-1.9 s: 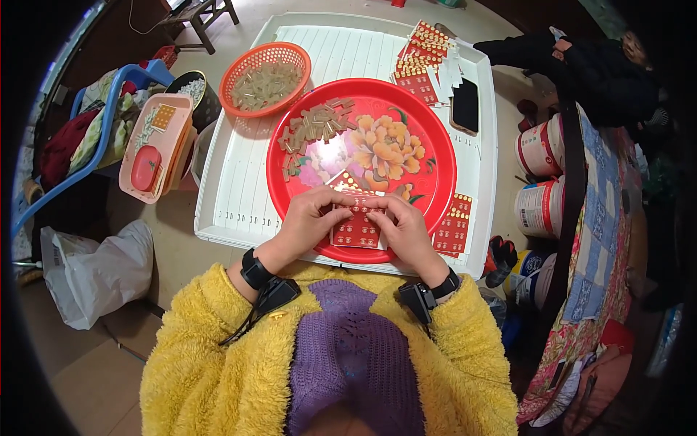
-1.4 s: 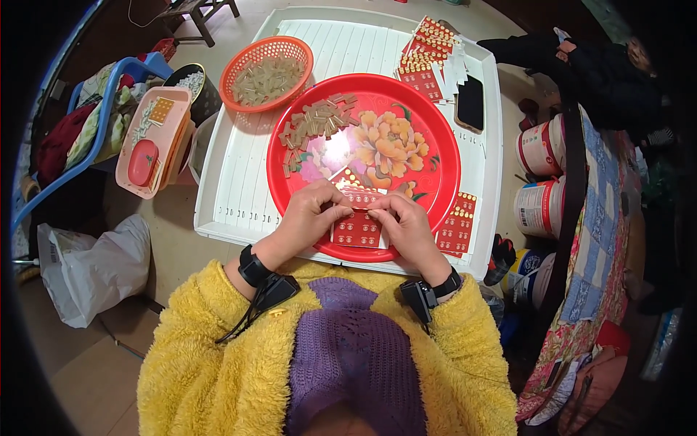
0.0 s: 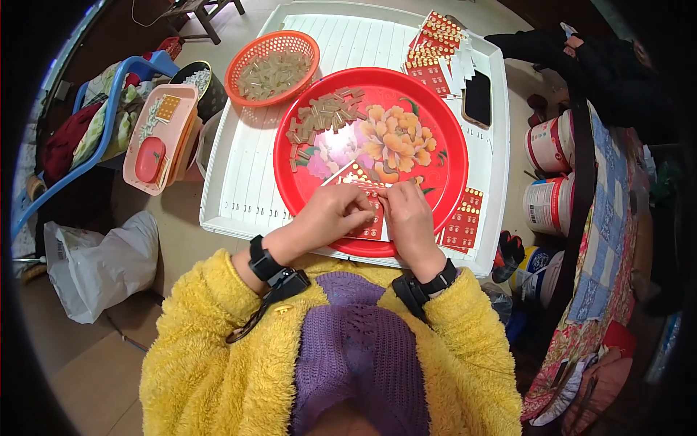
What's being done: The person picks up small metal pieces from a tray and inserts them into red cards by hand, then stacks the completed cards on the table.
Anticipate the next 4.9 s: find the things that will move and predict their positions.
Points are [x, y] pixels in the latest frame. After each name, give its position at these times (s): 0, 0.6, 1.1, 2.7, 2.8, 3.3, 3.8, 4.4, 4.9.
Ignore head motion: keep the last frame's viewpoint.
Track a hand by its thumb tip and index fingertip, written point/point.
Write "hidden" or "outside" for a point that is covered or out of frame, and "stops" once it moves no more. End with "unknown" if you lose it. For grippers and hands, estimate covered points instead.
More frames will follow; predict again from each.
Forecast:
small clear tube: hidden hidden hidden [344, 181] [358, 196] [369, 195] [369, 197] hidden hidden
left hand: [370, 213]/[361, 210] [365, 206]/[367, 203] [366, 205]/[368, 202] [338, 176]/[336, 176] [353, 190]/[352, 193] [363, 201]/[371, 199] [363, 200]/[369, 198] [344, 178]/[352, 176] [279, 94]/[281, 85]
right hand: [387, 202]/[388, 196] [386, 200]/[390, 194] [387, 200]/[392, 196] [379, 197]/[383, 192] [377, 195]/[381, 190] [378, 200]/[382, 196] [378, 197]/[379, 196] [373, 196]/[377, 189] [370, 192]/[373, 183]

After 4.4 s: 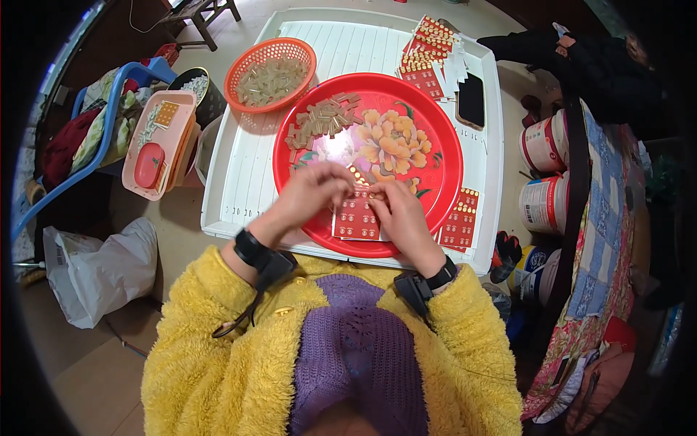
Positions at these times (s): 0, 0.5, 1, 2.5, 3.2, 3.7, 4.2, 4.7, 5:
left hand: [343, 181]/[351, 179] [279, 99]/[281, 90] [297, 169]/[295, 168] [348, 198]/[345, 190] [352, 196]/[350, 187] [352, 200]/[351, 188] [359, 203]/[362, 199] [353, 189]/[363, 193] [352, 191]/[360, 194]

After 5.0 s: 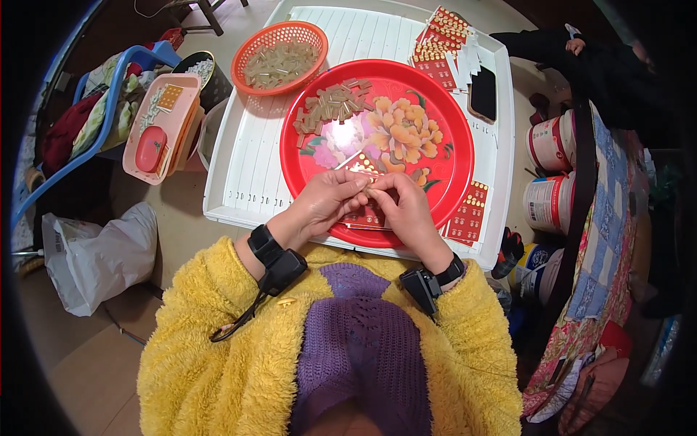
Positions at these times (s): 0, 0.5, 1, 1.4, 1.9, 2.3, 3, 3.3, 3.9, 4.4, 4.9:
left hand: [359, 178]/[368, 182] [286, 66]/[287, 61] [315, 123]/[310, 120] [315, 134]/[310, 131] [351, 185]/[342, 178] [352, 183]/[347, 174] [355, 174]/[360, 175] [351, 171]/[358, 171] [351, 172]/[357, 171] [303, 91]/[301, 82] [341, 161]/[335, 161]
right hand: [371, 192]/[377, 189] [367, 182]/[371, 175] [366, 180]/[370, 170] [371, 184]/[376, 172] [374, 186]/[375, 170] [372, 182]/[375, 172] [379, 184]/[376, 176] [377, 179]/[379, 173] [366, 182]/[370, 179] [365, 176]/[368, 170] [366, 177]/[371, 173]

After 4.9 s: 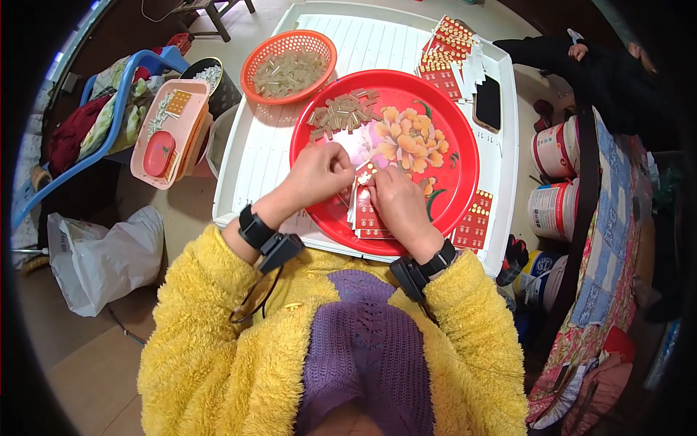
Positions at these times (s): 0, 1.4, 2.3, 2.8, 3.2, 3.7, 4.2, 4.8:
small clear tube: [355, 172] [363, 184] [365, 186] [366, 185] [364, 189] hidden hidden hidden
left hand: [350, 170]/[343, 171] [356, 176]/[363, 178] [355, 176]/[362, 177] [357, 178]/[364, 181] [354, 178]/[362, 181] [285, 73]/[290, 66] [316, 154]/[313, 151] [353, 186]/[352, 183]

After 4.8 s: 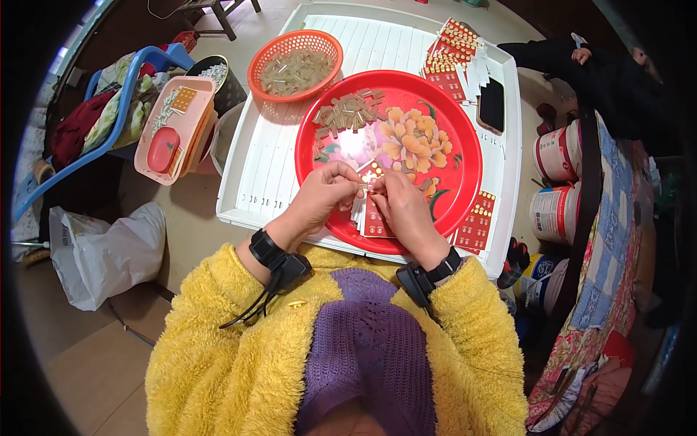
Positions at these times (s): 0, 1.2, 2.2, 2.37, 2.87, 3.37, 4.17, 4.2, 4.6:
left hand: [358, 184]/[356, 182] [355, 181]/[365, 175] [359, 188]/[369, 186] [359, 189]/[369, 187] [311, 87]/[320, 85] [360, 188]/[362, 174] [370, 206]/[366, 192] [370, 206]/[367, 193] [366, 201]/[365, 190]
right hand: [375, 193]/[381, 187] [382, 202]/[373, 191] [376, 193]/[375, 193] [373, 196]/[374, 193] [380, 199]/[383, 187] [388, 186]/[392, 179] [418, 211]/[421, 190] [414, 211]/[417, 190] [411, 209]/[415, 196]

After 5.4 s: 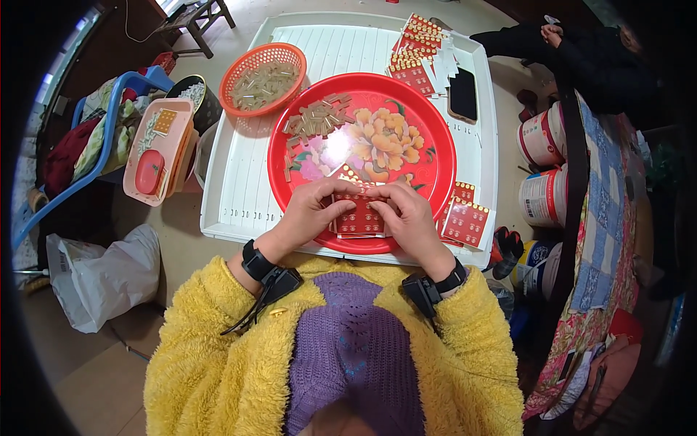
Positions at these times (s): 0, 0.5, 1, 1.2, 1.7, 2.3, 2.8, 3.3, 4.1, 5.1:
left hand: [350, 206]/[355, 190] [350, 208]/[355, 196] [349, 207]/[347, 204] [345, 204]/[342, 200] [339, 201]/[338, 200] [339, 191]/[334, 189] [324, 128]/[313, 129] [359, 204]/[361, 203] [360, 207]/[365, 202] [332, 149]/[332, 145]

